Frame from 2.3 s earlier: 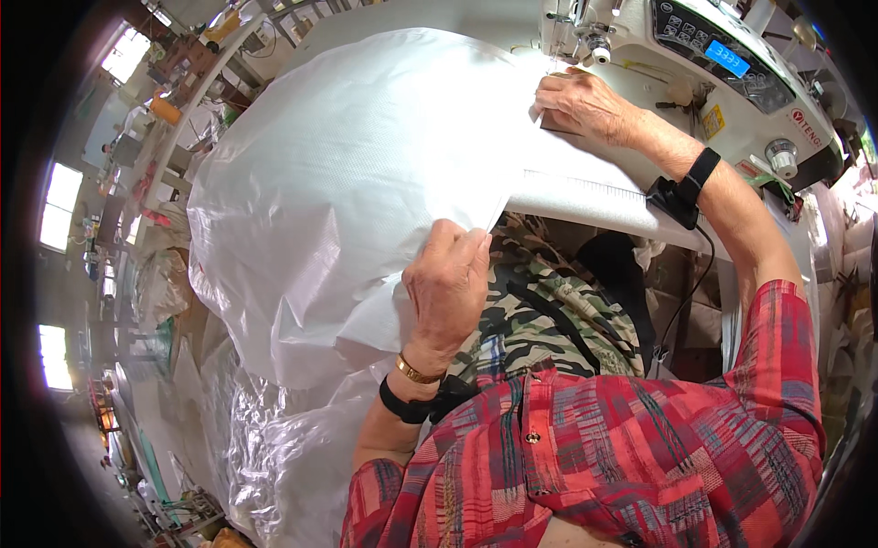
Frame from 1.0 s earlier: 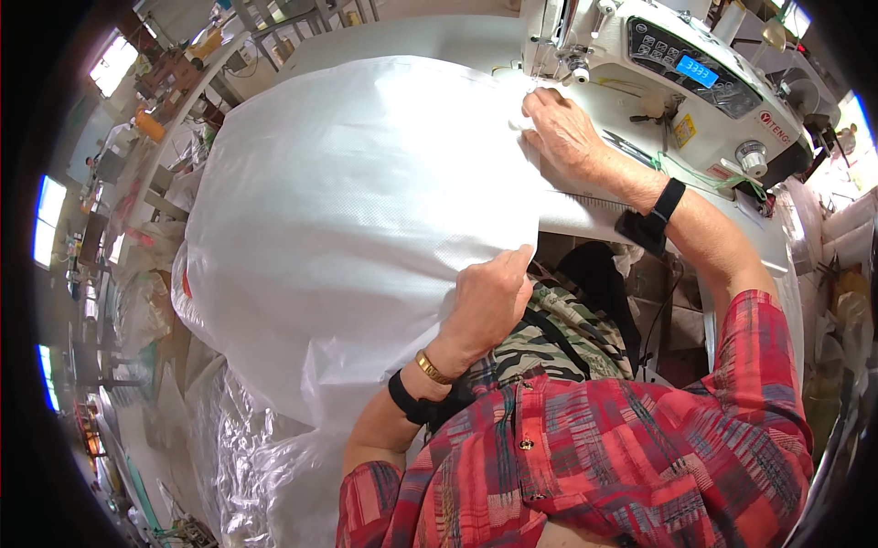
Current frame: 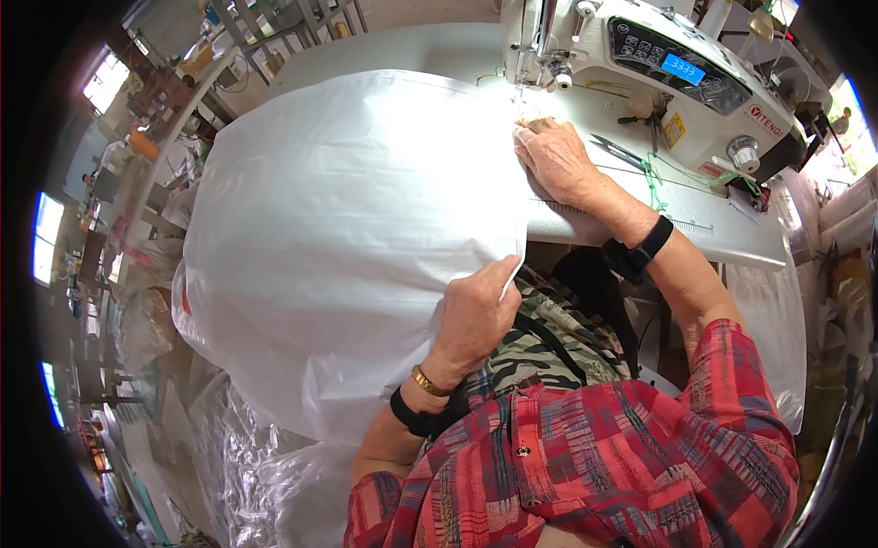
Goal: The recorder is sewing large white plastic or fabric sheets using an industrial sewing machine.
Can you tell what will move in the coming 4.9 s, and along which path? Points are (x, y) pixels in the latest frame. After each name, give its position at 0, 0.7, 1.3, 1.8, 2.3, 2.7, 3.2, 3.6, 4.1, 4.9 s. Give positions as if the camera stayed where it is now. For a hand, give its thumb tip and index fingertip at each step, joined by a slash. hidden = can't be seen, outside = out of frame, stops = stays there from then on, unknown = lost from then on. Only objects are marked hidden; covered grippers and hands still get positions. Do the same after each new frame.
large white woven plastic sack with clear liner: (354, 233) (351, 241) (352, 236) (346, 222) (339, 214) (351, 221) (356, 232) (352, 242) (406, 243) (380, 243)
left hand: (512, 287)/(516, 259) (515, 272)/(516, 246) (516, 256)/(513, 251) (511, 193)/(507, 200) (515, 153)/(510, 153) (442, 182)/(422, 161) (407, 170)/(386, 144) (411, 172)/(387, 145) (410, 177)/(388, 148) (450, 238)/(440, 231)
right hand: (519, 150)/(521, 139) (521, 143)/(524, 138) (528, 139)/(521, 132) (529, 145)/(514, 138) (525, 142)/(521, 139) (524, 132)/(518, 129) (524, 135)/(519, 120) (492, 298)/(480, 284) (598, 330)/(602, 323) (453, 284)/(448, 276)

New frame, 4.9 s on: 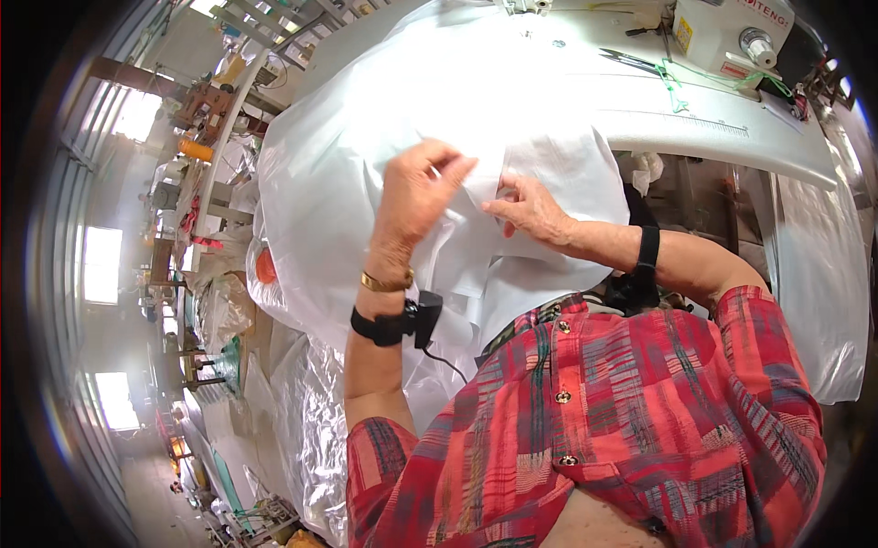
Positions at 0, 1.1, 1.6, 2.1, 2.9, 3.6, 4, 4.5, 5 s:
large white woven plastic sack with clear liner: (405, 178) (405, 192) (408, 184) (410, 187) (407, 207) (403, 217) (405, 210) (412, 205) (421, 195)
left hand: (463, 161)/(455, 157) (480, 217)/(470, 207) (477, 206)/(447, 204) (393, 211)/(390, 205) (484, 257)/(480, 238) (466, 257)/(455, 235) (449, 219)/(439, 227) (502, 267)/(499, 275) (496, 254)/(496, 269)
right hand: (482, 209)/(481, 205) (493, 193)/(486, 188) (465, 252)/(457, 244) (495, 212)/(504, 208) (507, 275)/(501, 268) (523, 253)/(540, 230) (520, 256)/(522, 270) (508, 308)/(523, 297) (512, 329)/(513, 313)

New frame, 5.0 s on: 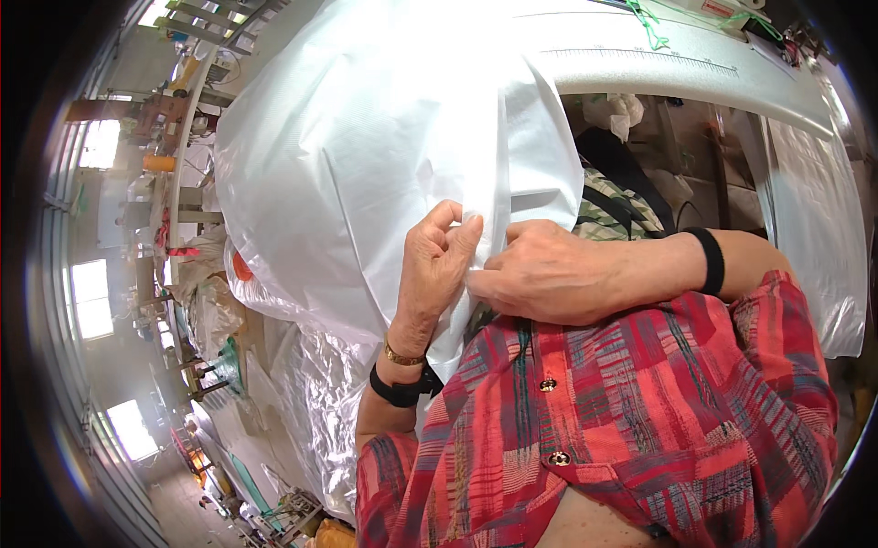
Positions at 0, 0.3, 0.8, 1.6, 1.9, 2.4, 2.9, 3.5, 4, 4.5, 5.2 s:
large white woven plastic sack with clear liner: (384, 164) (377, 169) (370, 161) (363, 133) (335, 108) (344, 158) (346, 185) (346, 178) (358, 169) (356, 135) (339, 119)
left hand: (475, 219)/(476, 235) (415, 211)/(417, 219) (481, 225)/(479, 224) (391, 202)/(390, 213) (397, 176)/(391, 179) (461, 228)/(457, 229) (445, 233)/(437, 203) (439, 218)/(435, 203) (498, 223)/(501, 201) (517, 186)/(502, 192) (485, 41)/(482, 44)
right hand: (501, 299)/(499, 282) (594, 241)/(594, 227) (517, 263)/(510, 251) (461, 148)/(455, 132) (331, 225)/(317, 217) (476, 118)/(481, 107) (465, 85)/(469, 76) (482, 83)/(483, 71) (475, 37)/(485, 13) (484, 36)/(499, 15) (486, 26)/(493, 14)

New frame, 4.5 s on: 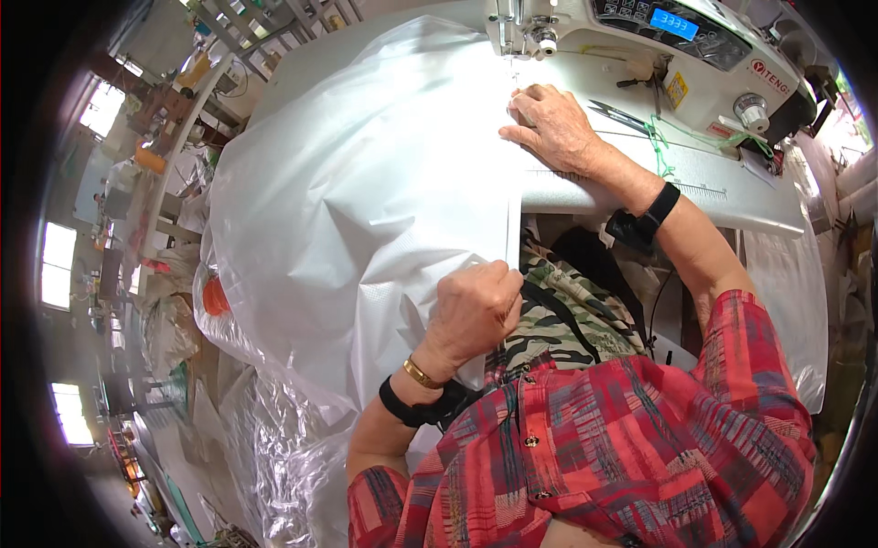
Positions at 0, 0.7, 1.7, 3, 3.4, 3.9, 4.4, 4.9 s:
large white woven plastic sack with clear liner: (368, 212) (351, 190) (366, 219) (387, 221) (395, 240) (413, 239) (405, 241) (401, 253)
left hand: (515, 291)/(503, 296) (505, 142)/(502, 144) (406, 176)/(405, 140) (401, 175)/(392, 141) (371, 153)/(383, 146) (469, 232)/(449, 212) (511, 281)/(502, 289) (499, 275)/(498, 265)
right hand: (502, 134)/(519, 112) (508, 125)/(515, 112) (503, 276)/(486, 263) (471, 152)/(465, 163) (535, 357)/(523, 353) (536, 332)/(540, 348) (505, 364)/(529, 353) (499, 376)/(511, 362)

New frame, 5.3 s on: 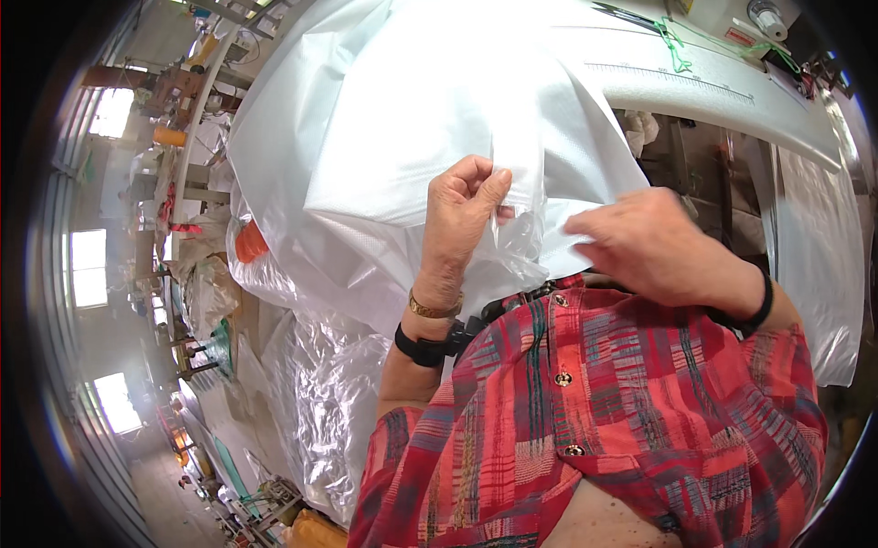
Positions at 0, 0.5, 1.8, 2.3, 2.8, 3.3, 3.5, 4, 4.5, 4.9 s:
large white woven plastic sack with clear liner: (401, 158) (397, 156) (373, 73) (370, 134) (373, 176) (370, 182) (362, 181) (374, 171) (400, 123) (396, 94)
left hand: (505, 168)/(507, 182) (527, 169)/(515, 182) (451, 91)/(444, 94) (476, 205)/(472, 203) (484, 204)/(492, 210) (486, 210)/(462, 165) (469, 192)/(460, 155) (481, 181)/(489, 170) (513, 210)/(517, 187) (494, 181)/(488, 169)
right hand: (589, 254)/(594, 242) (611, 243)/(617, 235) (404, 207)/(392, 200) (516, 216)/(524, 204) (508, 200)/(498, 190) (495, 189)/(492, 179) (482, 145)/(478, 137) (506, 108)/(510, 79) (499, 45)/(508, 14) (504, 48)/(528, 35)

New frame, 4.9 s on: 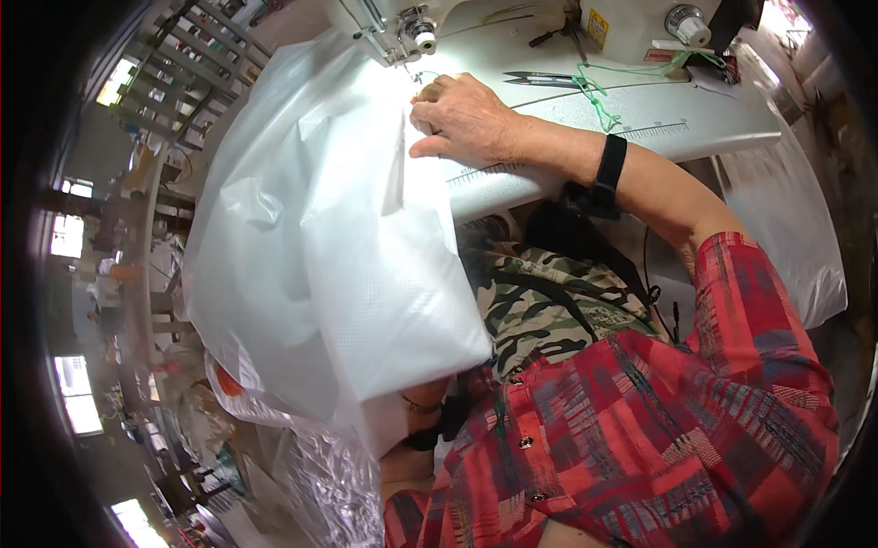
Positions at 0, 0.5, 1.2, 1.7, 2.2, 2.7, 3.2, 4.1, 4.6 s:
large white woven plastic sack with clear liner: (322, 240) (313, 221) (305, 217) (297, 230) (298, 217) (296, 220) (297, 216) (314, 254) (331, 235)
left hand: (443, 301)/(434, 290) (430, 216)/(417, 207) (425, 155)/(418, 142) (411, 122)/(403, 113) (406, 179)/(405, 151) (427, 189)/(419, 156) (460, 189)/(440, 150) (264, 395)/(253, 356) (254, 201)/(230, 208)
right hand: (416, 155)/(437, 129) (421, 133)/(425, 122) (408, 117)/(401, 123) (427, 116)/(421, 116) (433, 131)/(424, 129) (431, 130)/(422, 125) (426, 135)/(419, 116) (445, 114)/(439, 100) (434, 140)/(418, 131)

